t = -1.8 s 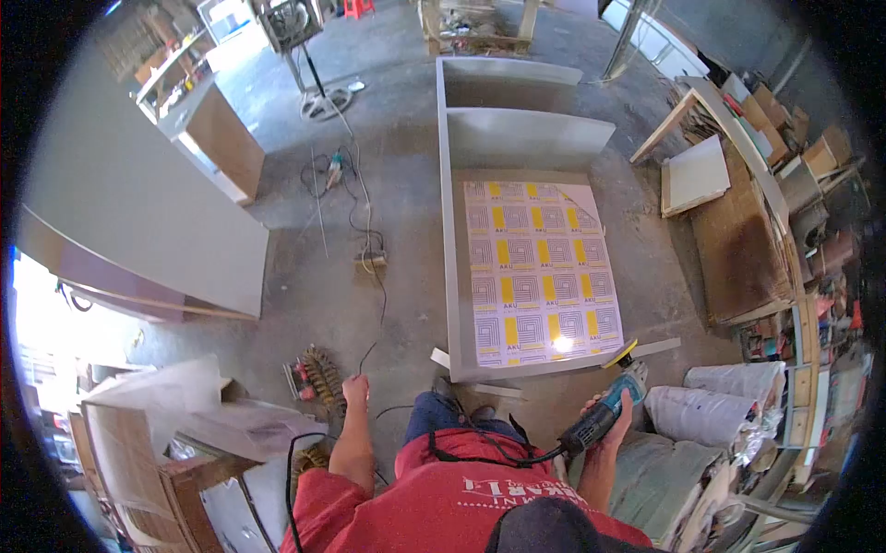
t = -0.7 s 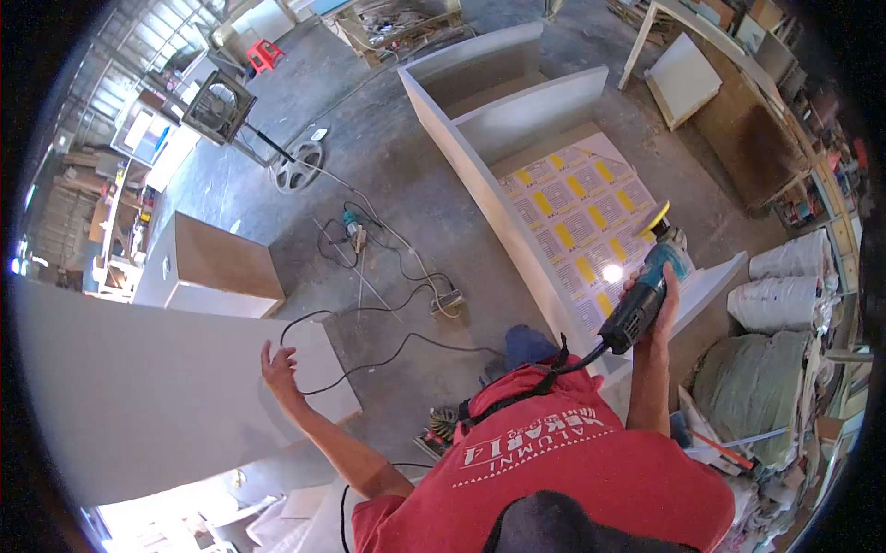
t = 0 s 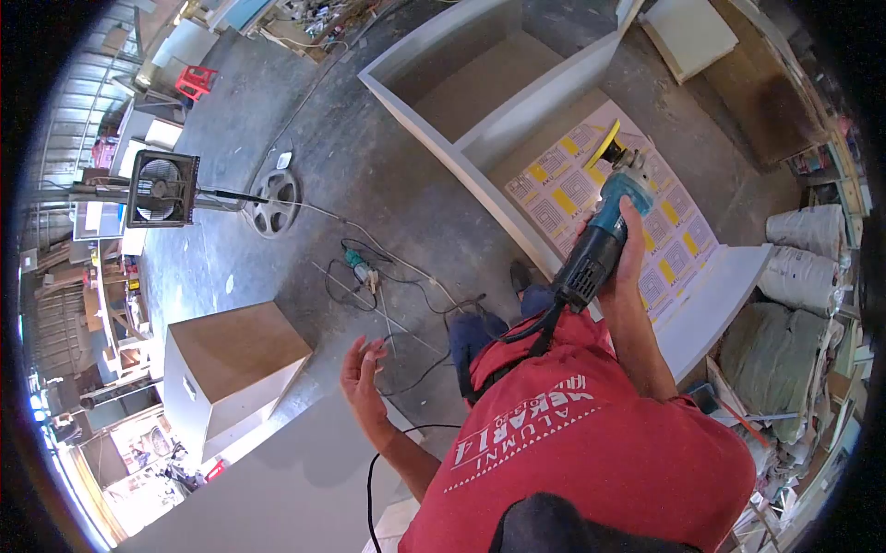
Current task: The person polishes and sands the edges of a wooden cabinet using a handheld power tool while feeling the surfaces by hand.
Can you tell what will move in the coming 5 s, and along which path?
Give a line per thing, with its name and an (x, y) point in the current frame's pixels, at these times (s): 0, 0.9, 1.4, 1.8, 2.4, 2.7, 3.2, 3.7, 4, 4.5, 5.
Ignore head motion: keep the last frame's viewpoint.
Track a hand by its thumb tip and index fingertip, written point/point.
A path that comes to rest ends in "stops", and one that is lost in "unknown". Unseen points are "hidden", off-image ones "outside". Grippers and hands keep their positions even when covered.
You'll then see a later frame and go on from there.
teal and black corded angle grinder with yellow sanding pad: (606, 225) (350, 63) outside outside outside (296, 6) (306, 70) (309, 85) (338, 131) (407, 219) (416, 163)
left hand: (370, 352)/(363, 337) (237, 137)/(245, 129) (213, 62)/(217, 57) (246, 34)/(251, 30) (268, 1)/outside (264, 9)/outside outside outside (354, 81)/(369, 81) (376, 141)/(380, 127) (383, 145)/(386, 138)
right hand: (628, 196)/(597, 210) (362, 37)/(355, 55) outside outside outside outside/(303, 6) (313, 64)/(317, 65) (311, 85)/(326, 82) (340, 130)/(359, 127) (416, 212)/(423, 215) (419, 152)/(421, 167)

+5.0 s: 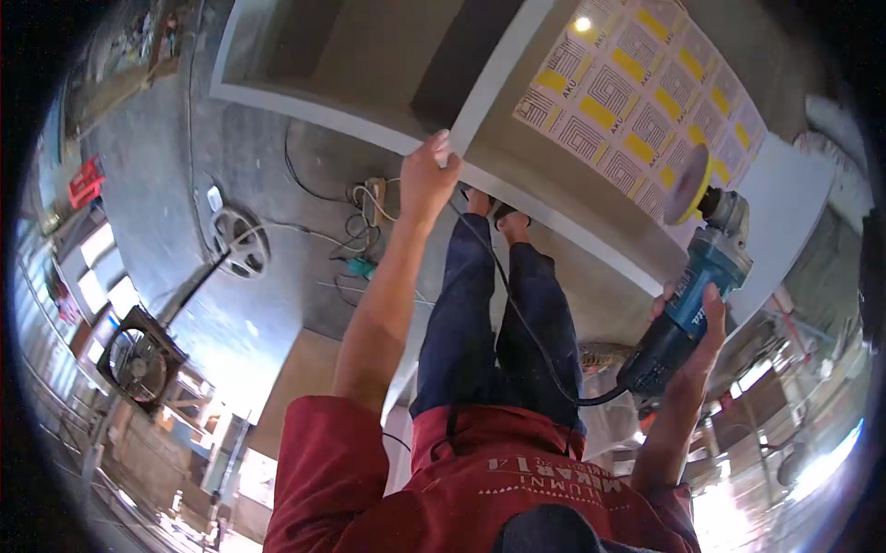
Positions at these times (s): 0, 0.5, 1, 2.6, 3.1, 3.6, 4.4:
teal and black corded angle grinder with yellow sanding pad: (696, 290) (559, 138) (502, 120) hidden hidden (513, 66) outside
left hand: (452, 153)/(440, 132) (301, 80)/(269, 105) (298, 79)/(267, 103) unknown
right hand: (715, 284)/(684, 273) (535, 170)/(571, 125) (492, 154)/(520, 103) unknown

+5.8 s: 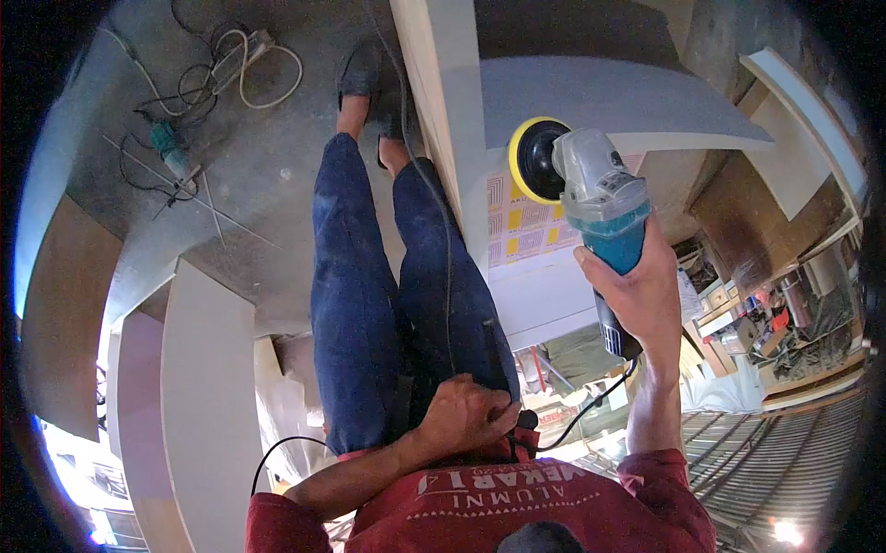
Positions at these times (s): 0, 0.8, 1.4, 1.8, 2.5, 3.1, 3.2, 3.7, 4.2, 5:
teal and black corded angle grinder with yellow sanding pad: (606, 217) (588, 206) (619, 206) (579, 212) (704, 190) (685, 198) (698, 194) (724, 191) (647, 197) (752, 231)
left hand: (514, 408)/(491, 417) (493, 376)/(476, 385) (500, 372)/(482, 383) (495, 368)/(478, 380) (563, 396)/(565, 379) (560, 384)/(570, 371) (567, 381)/(576, 369) (594, 375)/(611, 360) (545, 375)/(569, 363) (586, 174)/(597, 132)
right hand: (585, 251)/(614, 210) (563, 244)/(601, 202) (598, 249)/(631, 206) (566, 253)/(609, 212) (691, 210)/(707, 189) (674, 222)/(696, 205) (687, 214)/(707, 200) (713, 203)/(725, 193) (640, 230)/(667, 207) (747, 224)/(746, 223)

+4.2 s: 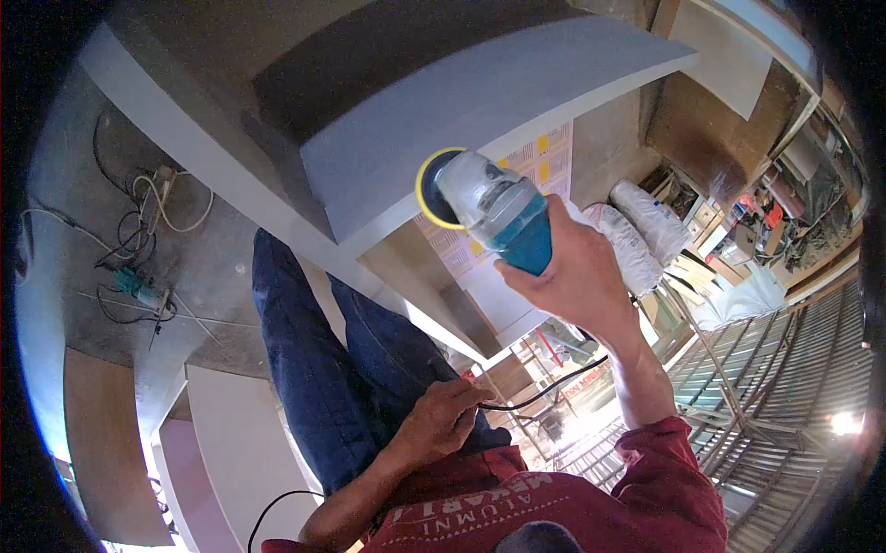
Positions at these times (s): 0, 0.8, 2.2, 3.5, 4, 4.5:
teal and black corded angle grinder with yellow sanding pad: (507, 221) (679, 182) (552, 230) (650, 134) (543, 218) (596, 297)
left hand: (470, 411)/(490, 395) (443, 216)/(440, 167) unknown
right hand: (504, 264)/(540, 217) (667, 180)/(672, 174) (536, 269)/(571, 225) (635, 150)/(652, 134) (543, 254)/(571, 210) (578, 314)/(589, 293)

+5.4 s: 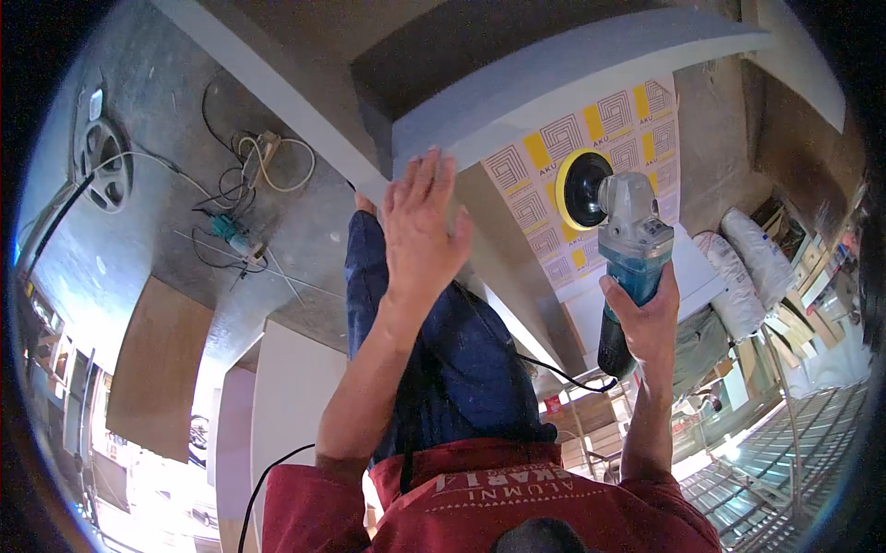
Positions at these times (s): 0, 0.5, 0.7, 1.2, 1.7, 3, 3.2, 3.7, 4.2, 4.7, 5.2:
teal and black corded angle grinder with yellow sanding pad: (633, 256) (579, 232) (565, 238) (597, 277) (606, 316) (496, 340) (462, 321) (457, 295) (449, 293) (449, 286) (535, 235)
left hand: (453, 211)/(444, 160) (395, 239)/(381, 181) (401, 244)/(406, 202) (445, 180)/(446, 137) (509, 131)/(521, 97) (326, 14)/outside (325, 14)/(307, 5) (327, 15)/(310, 12) stops
right hand: (605, 282)/(633, 244) (551, 274)/(591, 223) (538, 278)/(579, 223) (569, 302)/(604, 260) (586, 330)/(608, 306) (528, 327)/(477, 317) (501, 306)/(444, 297) (497, 273)/(439, 267) (487, 270)/(430, 266) (490, 262)/(433, 260) (577, 207)/(522, 205)

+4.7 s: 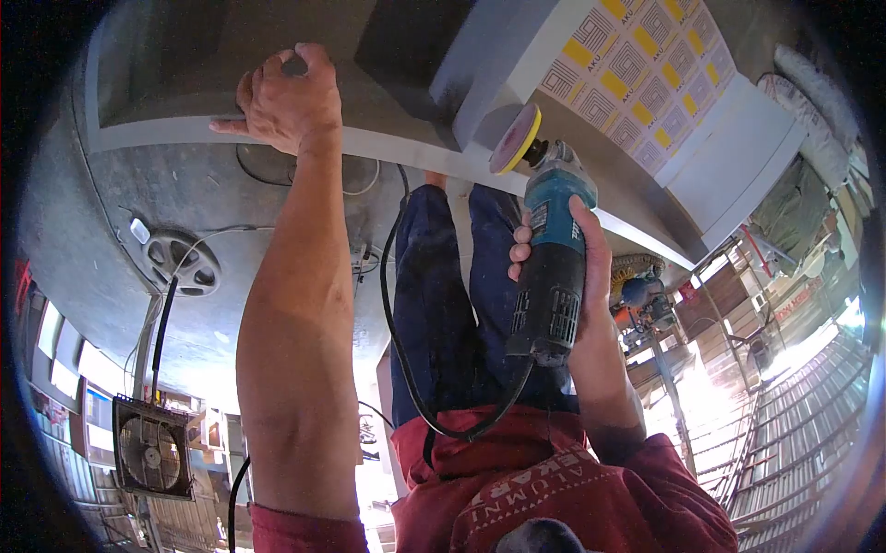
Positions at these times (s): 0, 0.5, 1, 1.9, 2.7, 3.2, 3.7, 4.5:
teal and black corded angle grinder with yellow sanding pad: (554, 232) (613, 158) (633, 120) (569, 308) (607, 227) (577, 198) (601, 132) (528, 172)
right hand: (582, 197)/(530, 212) (641, 116)/(588, 132) (670, 80)/(617, 103) (586, 307)/(548, 296) (623, 224)/(585, 214) (588, 191)/(560, 192) (619, 122)/(590, 154) (541, 170)/(514, 215)

